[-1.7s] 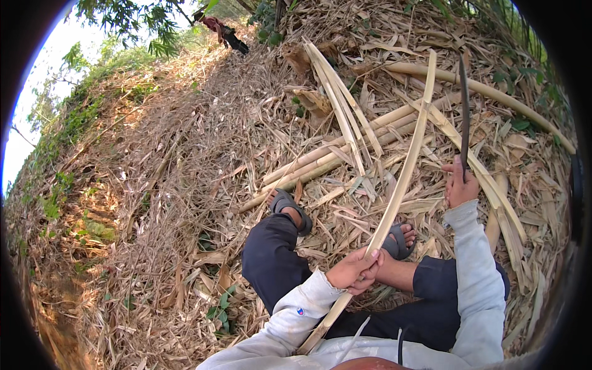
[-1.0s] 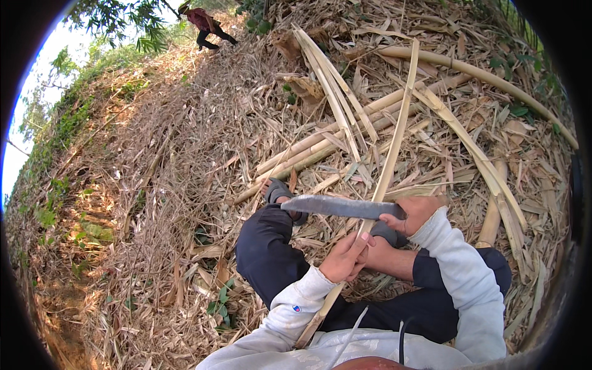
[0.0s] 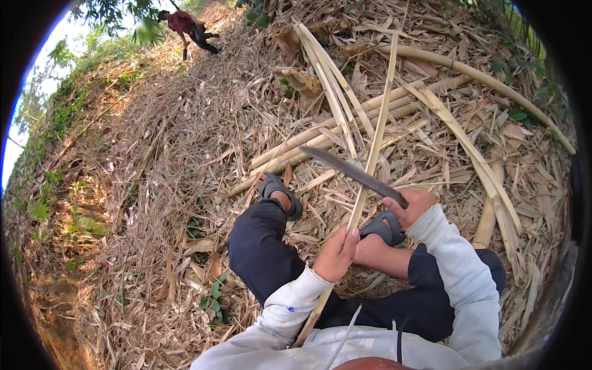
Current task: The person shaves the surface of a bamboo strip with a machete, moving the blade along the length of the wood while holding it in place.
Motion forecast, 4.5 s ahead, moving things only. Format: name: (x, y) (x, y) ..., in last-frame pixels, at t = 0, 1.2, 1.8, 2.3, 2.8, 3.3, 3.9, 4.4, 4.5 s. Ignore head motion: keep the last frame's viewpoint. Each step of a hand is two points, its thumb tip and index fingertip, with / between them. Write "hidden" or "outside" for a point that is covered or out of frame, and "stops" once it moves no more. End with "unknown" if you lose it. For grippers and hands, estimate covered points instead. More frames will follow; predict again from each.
machete: (361, 177) (369, 183) (377, 145) (379, 207) (402, 174) (389, 196) (422, 173) (396, 197) (428, 166)
long flat bamboo strip: (363, 194) (369, 204) (336, 226) (370, 233) (379, 215) (374, 216) (383, 210) stops
left hand: (355, 229)/(358, 239) (351, 245)/(353, 260) (327, 240)/(342, 258) (353, 252)/(356, 272) (353, 246)/(359, 262) (352, 249)/(357, 261) (356, 246)/(361, 256) stops
right hand: (384, 205)/(407, 203) (396, 201)/(421, 199) (424, 181)/(419, 158) (428, 223)/(421, 204) (421, 197)/(435, 197) (415, 215)/(429, 208) (437, 196)/(451, 197) (427, 203)/(441, 200) (441, 191)/(454, 189)

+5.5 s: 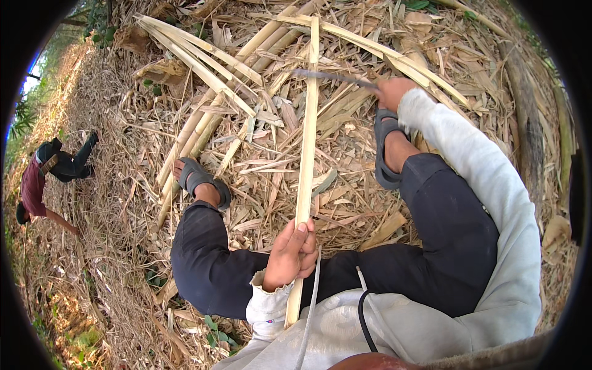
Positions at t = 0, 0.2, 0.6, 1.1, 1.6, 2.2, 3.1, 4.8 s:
machete: (344, 79) (348, 86) (360, 72) (339, 23) (292, 15) (297, 21) (244, 205) (245, 186)
long flat bamboo strip: (306, 171) (311, 164) (313, 158) (260, 124) (231, 142) (272, 133) (252, 136) (254, 139)
left hand: (303, 224)/(313, 228) (306, 224)/(319, 229) (288, 218)/(320, 225) (234, 164)/(270, 168) (224, 176)/(250, 194) (238, 186)/(302, 209) (237, 188)/(264, 183) (248, 211)/(271, 213)
right hand: (372, 94)/(383, 92) (376, 95)/(390, 95) (383, 91)/(401, 106) (352, 47)/(356, 70) (274, 25)/(277, 60) (264, 29)/(311, 52) (309, 169)/(288, 149) (298, 180)/(316, 134)

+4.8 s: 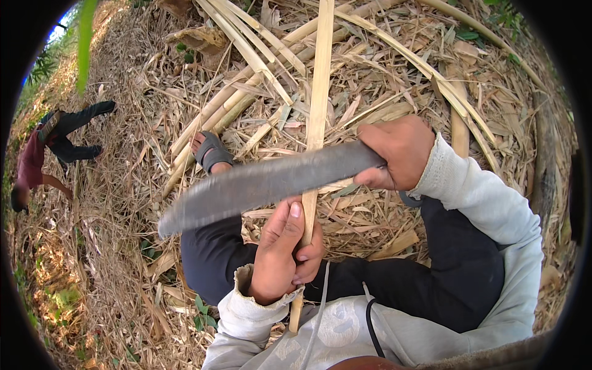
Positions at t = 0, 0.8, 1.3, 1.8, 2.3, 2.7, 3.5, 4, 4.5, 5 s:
machete: (291, 176) (321, 83) (363, 47) (361, 30) (388, 12) (417, 40) (415, 34) outside (307, 3) (285, 29)
long flat bamboo strip: (316, 129) (322, 148) (338, 148) (327, 138) (327, 131) (335, 129) (348, 118) (350, 62) (249, 87) (248, 111)
left hand: (293, 204)/(316, 211) (302, 216)/(320, 221) (315, 225)/(330, 229) (308, 221)/(323, 227) (307, 219)/(322, 222) (315, 216)/(332, 225) (317, 220)/(334, 230) (273, 243)/(302, 249) (154, 33)/(232, 44) (240, 106)/(279, 106)
right hand: (352, 183)/(374, 141) (371, 118)/(387, 106) (393, 78)/(403, 91) (390, 58)/(398, 70) (398, 24)/(394, 56) (396, 38)/(401, 67) (366, 64)/(406, 67) (392, 5)/(441, 19) (271, 200)/(327, 164) (336, 124)/(357, 144)

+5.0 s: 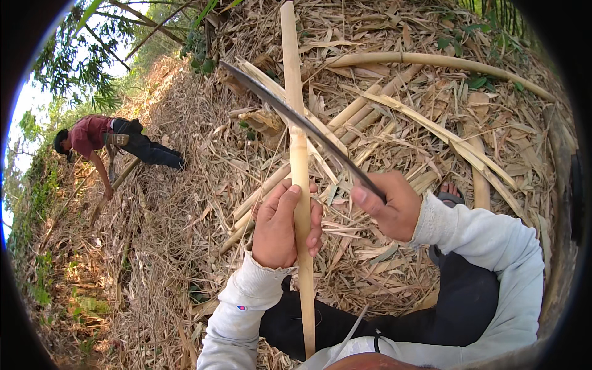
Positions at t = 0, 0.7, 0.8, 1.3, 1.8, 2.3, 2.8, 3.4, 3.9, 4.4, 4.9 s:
machete: (319, 139) (344, 243) (346, 234) (342, 248) (345, 247) (350, 205) (348, 198) (342, 228) (352, 243) (364, 204) (359, 259)
long flat bamboo strip: (301, 190) (365, 214) (363, 211) (353, 218) (358, 216) (361, 221) (361, 216) (353, 211) (361, 221) (367, 225) (367, 218)
left hand: (296, 186)/(319, 187) (353, 255)/(368, 266) (353, 256)/(367, 268) (346, 255)/(362, 260) (349, 256)/(366, 257) (350, 254)/(367, 259) (351, 255)/(368, 259) (346, 255)/(362, 258) (353, 255)/(369, 259) stops
right hand: (348, 197)/(369, 209) (373, 247)/(398, 218) (374, 243)/(399, 218) (370, 243)/(392, 221) (376, 235)/(398, 216) (377, 224)/(403, 210) (375, 224)/(400, 209) (373, 232)/(398, 217) (386, 231)/(410, 215) (394, 220)/(418, 206) (390, 258)/(399, 223)

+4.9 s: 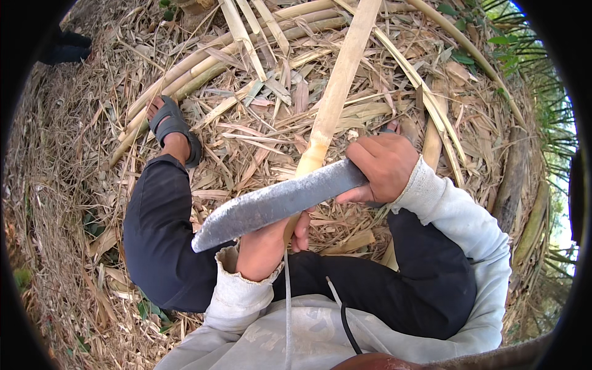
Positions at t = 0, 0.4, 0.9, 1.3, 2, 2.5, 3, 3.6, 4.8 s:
machete: (296, 195) (294, 212) (341, 89) (347, 78) (361, 70) (402, 22) (417, 27) (412, 29) (312, 77)
long flat bamboo strip: (320, 141) (328, 137) (324, 129) (343, 128) (336, 128) (348, 127) (355, 135) (347, 128) (294, 112)
left hand: (290, 196)/(311, 204) (286, 200)/(306, 220) (292, 189)/(306, 220) (301, 192)/(317, 224) (295, 195)/(310, 225) (301, 193)/(315, 223) (303, 204)/(316, 234) (299, 201)/(311, 231) (272, 179)/(283, 182)
right hand: (342, 203)/(360, 158) (341, 212)/(351, 156) (370, 148)/(391, 126) (382, 128)/(398, 122) (381, 104)/(400, 98) (414, 59)/(418, 78) (424, 71)/(420, 87) (413, 67)/(417, 89) (369, 125)/(381, 118)

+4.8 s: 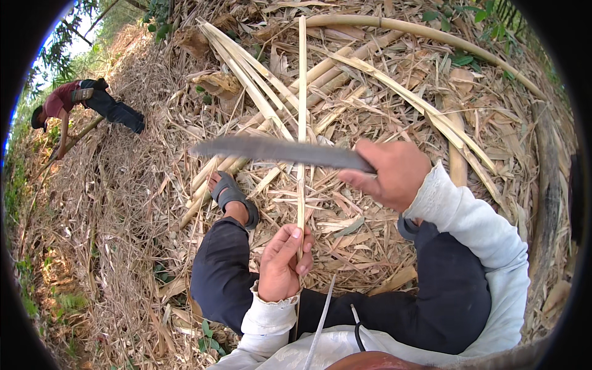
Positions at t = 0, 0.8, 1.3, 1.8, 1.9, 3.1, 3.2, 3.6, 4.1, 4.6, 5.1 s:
machete: (301, 154) (334, 137) (327, 174) (371, 78) (382, 64) (318, 177) (323, 187) (350, 128) (336, 158) (338, 147) (370, 105)
long flat bamboo strip: (301, 180) (328, 196) (333, 202) (353, 200) (347, 198) (323, 194) (324, 200) (334, 198) (332, 192) (328, 191) (333, 188)
left hand: (291, 231)/(303, 232) (317, 246)/(325, 252) (322, 251)/(330, 259) (330, 256)/(338, 266) (328, 252)/(337, 263) (319, 242)/(324, 252) (318, 243)/(324, 254) (324, 249)/(327, 258) (322, 248)/(325, 260) (321, 247)/(322, 258) (326, 248)/(328, 257)
right hand: (346, 178)/(370, 165) (355, 166)/(381, 164) (357, 165)/(382, 162) (388, 101)/(404, 119) (395, 91)/(404, 116) (353, 178)/(379, 167) (353, 184)/(379, 168) (366, 158)/(392, 157) (365, 155)/(387, 144) (366, 145)/(389, 140) (379, 121)/(390, 148)

